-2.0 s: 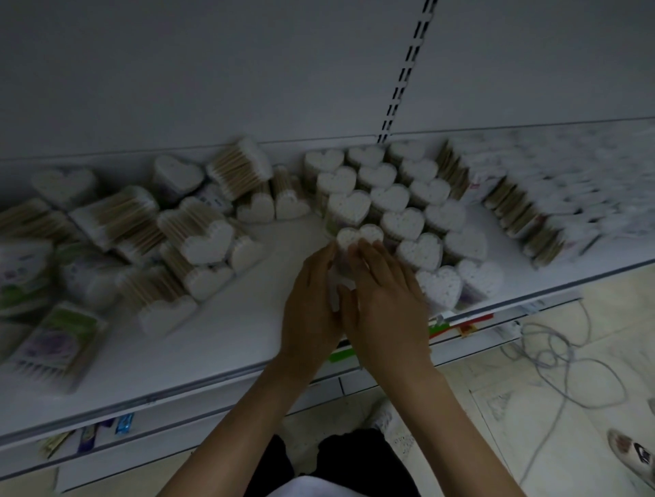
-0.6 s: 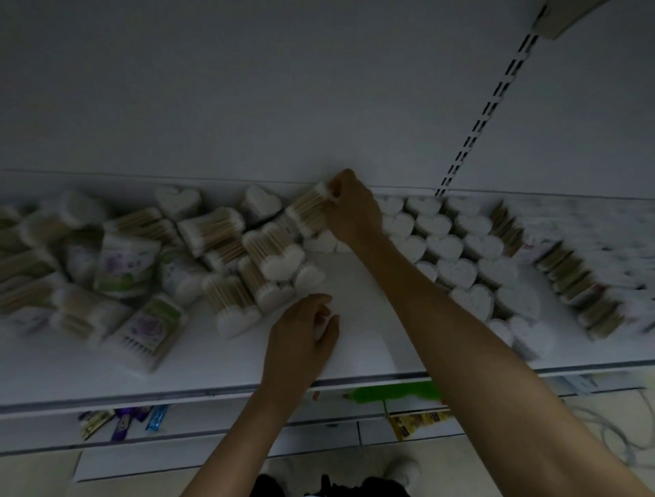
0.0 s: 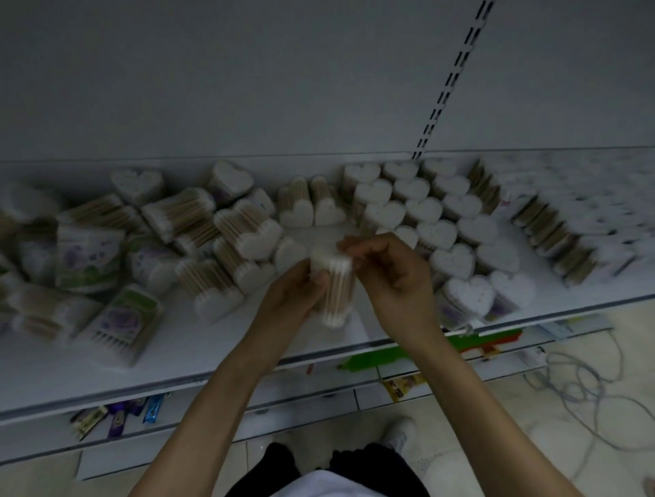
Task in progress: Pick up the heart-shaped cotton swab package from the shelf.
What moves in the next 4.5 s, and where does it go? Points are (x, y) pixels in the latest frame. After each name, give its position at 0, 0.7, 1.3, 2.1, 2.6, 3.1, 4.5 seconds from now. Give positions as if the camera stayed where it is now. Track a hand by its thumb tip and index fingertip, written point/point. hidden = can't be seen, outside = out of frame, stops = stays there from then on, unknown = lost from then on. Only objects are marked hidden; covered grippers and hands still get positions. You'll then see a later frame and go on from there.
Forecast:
heart-shaped cotton swab package: (334, 286) (387, 296) (405, 271) stops
heart-shaped cotton swab package: (326, 202) (326, 202) (326, 202) (318, 202) (323, 214) (361, 306) (420, 304)
left hand: (345, 274)/(334, 265) (396, 325)/(379, 281) (398, 306)/(374, 272) (319, 286)/(313, 273) (330, 288)/(293, 243) (373, 328)/(351, 300) (416, 332)/(390, 270)
right hand: (360, 263)/(348, 256) (386, 298)/(390, 296) (409, 279)/(408, 277) (312, 201)/(306, 176) (312, 217)/(320, 210) (355, 310)/(372, 271) (418, 318)/(432, 297)

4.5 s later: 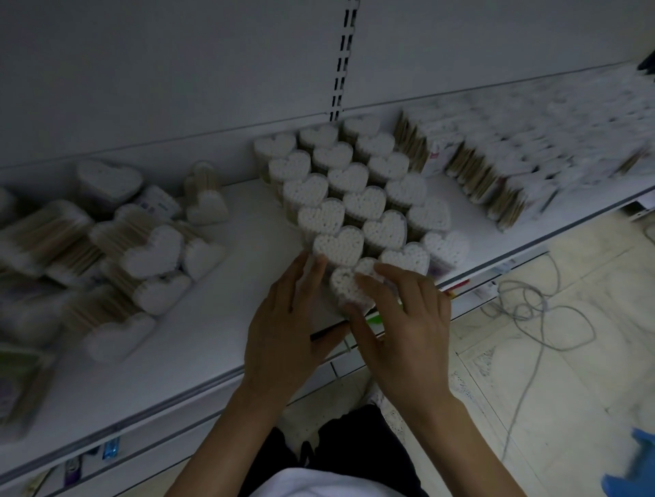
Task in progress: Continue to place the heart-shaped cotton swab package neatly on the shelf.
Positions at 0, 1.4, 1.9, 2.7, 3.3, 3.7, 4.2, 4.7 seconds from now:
heart-shaped cotton swab package: (206, 194) (226, 177) (229, 168) (230, 159) stops
heart-shaped cotton swab package: (137, 242) (137, 242) (137, 242) (143, 238) (272, 270) (264, 264) (238, 196) (248, 181)
heart-shaped cotton swab package: (201, 256) (201, 256) (201, 256) (201, 256) (201, 256) (201, 256) (201, 256) (169, 241)
left hand: (354, 317)/(319, 254) (243, 280)/(225, 255) (244, 281)/(227, 256) (209, 283)/(152, 267) (265, 289)/(245, 243) (273, 290)/(223, 235) (265, 291)/(248, 242) (236, 284)/(154, 246)
right hand: (354, 302)/(365, 276) (212, 161)/(217, 137) (233, 149)/(224, 137) (136, 259)/(121, 209) (252, 262)/(259, 256) (298, 282)/(281, 243) (271, 223)/(264, 204) (170, 263)/(189, 234)

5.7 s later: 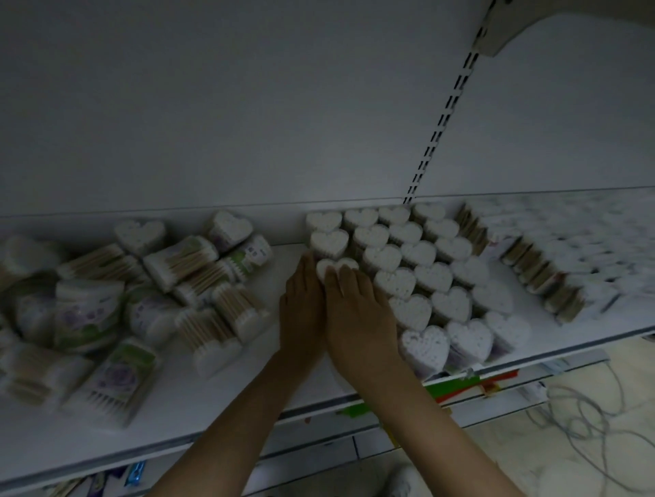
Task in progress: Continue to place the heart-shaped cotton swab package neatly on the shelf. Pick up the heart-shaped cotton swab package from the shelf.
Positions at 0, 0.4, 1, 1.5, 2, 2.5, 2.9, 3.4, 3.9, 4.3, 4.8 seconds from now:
heart-shaped cotton swab package: (336, 274) (342, 262) stops
heart-shaped cotton swab package: (241, 310) (241, 310) (241, 310) (255, 308) (307, 307) (353, 314) (355, 295) stops
heart-shaped cotton swab package: (208, 339) (208, 339) (208, 339) (208, 339) (208, 339) (208, 339) (208, 339) (208, 339) (210, 341) (298, 349) (359, 336)
left hand: (334, 285)/(307, 253) (342, 276)/(319, 258) (344, 274)/(313, 249) (237, 322)/(226, 283) (300, 346)/(276, 287) (366, 323)/(320, 280) (361, 312)/(327, 273) (293, 335)/(271, 292) (177, 418)/(128, 374) (315, 360)/(296, 327) (367, 359)/(335, 307)
right hand: (334, 301)/(334, 284) (338, 289)/(341, 277) (338, 289)/(341, 282) (243, 313)/(247, 281) (296, 325)/(307, 283) (354, 347)/(346, 321) (354, 333)/(349, 304) (312, 321)/(305, 297) (202, 377)/(211, 331) (297, 363)/(308, 319) (360, 360)/(361, 332)

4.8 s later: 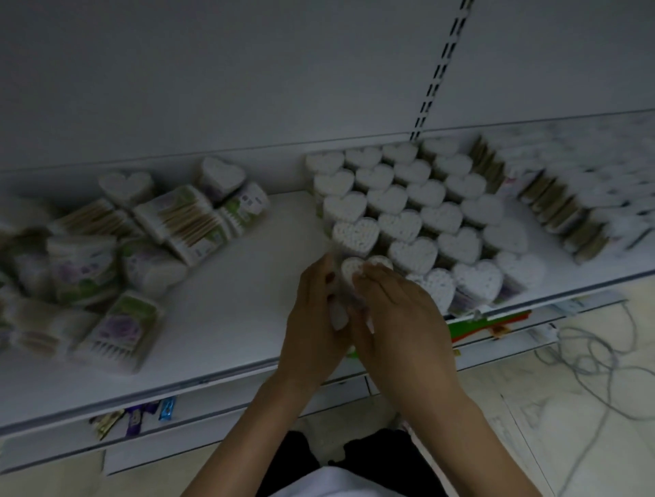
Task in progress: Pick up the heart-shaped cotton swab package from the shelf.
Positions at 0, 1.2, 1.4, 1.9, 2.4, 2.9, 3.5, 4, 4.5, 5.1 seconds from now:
heart-shaped cotton swab package: (121, 331) (121, 331) (131, 334) (292, 353) (383, 342) (376, 311) (377, 306) (377, 306) (375, 315) (375, 315)
heart-shaped cotton swab package: (172, 213) (172, 213) (172, 213) (172, 213) (172, 213) (172, 213) (172, 213) (172, 213) (172, 213) (190, 203)
left hand: (367, 303)/(334, 252) (104, 434)/(60, 400) (144, 431)/(66, 410) (328, 394)/(279, 332) (388, 377)/(364, 317) (382, 345)/(356, 298) (394, 343)/(358, 284) (381, 342)/(333, 282) (236, 286)/(193, 260) (230, 286)/(179, 258)
right hand: (360, 305)/(361, 277) (110, 380)/(127, 303) (111, 379)/(128, 311) (305, 390)/(319, 383) (376, 359)/(399, 322) (385, 351)/(389, 314) (384, 348)/(393, 308) (380, 329)/(385, 295) (244, 246)/(244, 213) (203, 197)/(200, 183)

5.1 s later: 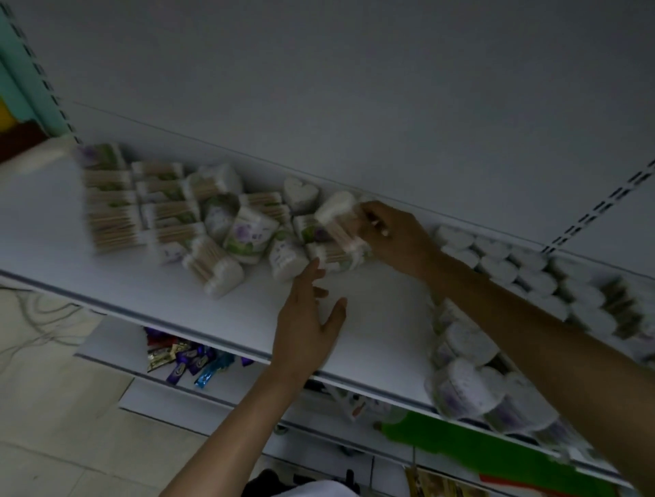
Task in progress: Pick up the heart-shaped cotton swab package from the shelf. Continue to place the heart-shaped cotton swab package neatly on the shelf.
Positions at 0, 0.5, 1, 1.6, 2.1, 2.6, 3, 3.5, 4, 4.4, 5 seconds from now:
heart-shaped cotton swab package: (344, 222) (380, 243) (459, 241) (430, 206) (405, 227) (404, 235) (407, 233) (411, 230) stops
heart-shaped cotton swab package: (364, 213) (364, 213) (364, 213) (364, 213) (364, 213) (364, 213) (356, 214) (396, 233) (407, 253) (404, 253) (415, 253)
left hand: (344, 299)/(318, 259) (408, 285)/(391, 241) (450, 273)/(435, 265) (400, 285)/(397, 255) (379, 280)/(369, 268) (376, 284)/(384, 276) (365, 301)/(367, 264) (371, 306)/(367, 263) (418, 328)/(399, 275) (411, 326)/(398, 275) (417, 318)/(403, 275)
right hand: (357, 222)/(356, 212) (409, 228)/(403, 201) (483, 239)/(486, 218) (430, 200)/(451, 186) (396, 230)/(414, 204) (388, 220)/(403, 193) (356, 224)/(363, 187) (394, 245)/(398, 200) (419, 292)/(414, 290) (418, 281)/(418, 263) (443, 266)/(436, 241)

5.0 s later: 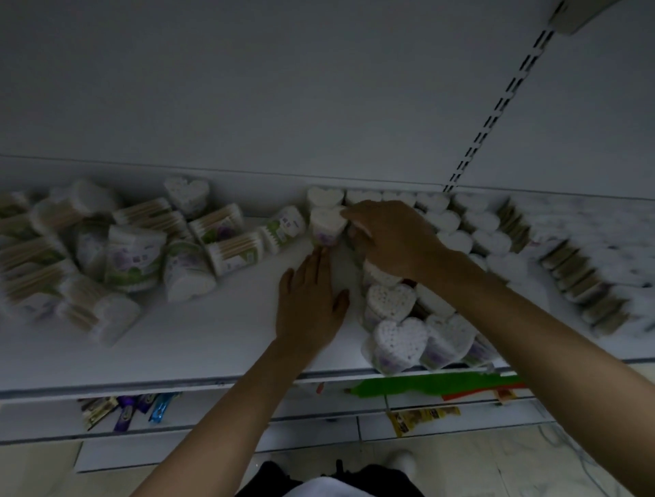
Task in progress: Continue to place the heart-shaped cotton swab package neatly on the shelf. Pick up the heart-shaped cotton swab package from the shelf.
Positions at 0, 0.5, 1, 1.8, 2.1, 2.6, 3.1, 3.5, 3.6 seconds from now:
heart-shaped cotton swab package: (235, 253) (235, 253) (235, 253) (235, 253) (233, 247) (245, 251) (296, 272) (319, 269) (327, 267)
left hand: (344, 288)/(323, 250) (396, 368)/(362, 270) (404, 362)/(367, 269) (223, 289)/(230, 253) (210, 291)/(222, 259) (249, 280)/(248, 234) (304, 262)/(303, 252) (318, 272)/(321, 261) (318, 260)/(322, 264)
right hand: (353, 233)/(343, 208) (448, 271)/(433, 254) (450, 290)/(435, 272) (242, 239)/(262, 210) (237, 244)/(254, 232) (252, 262)/(253, 250) (285, 290)/(311, 267) (297, 310)/(315, 271) (297, 308)/(322, 268)

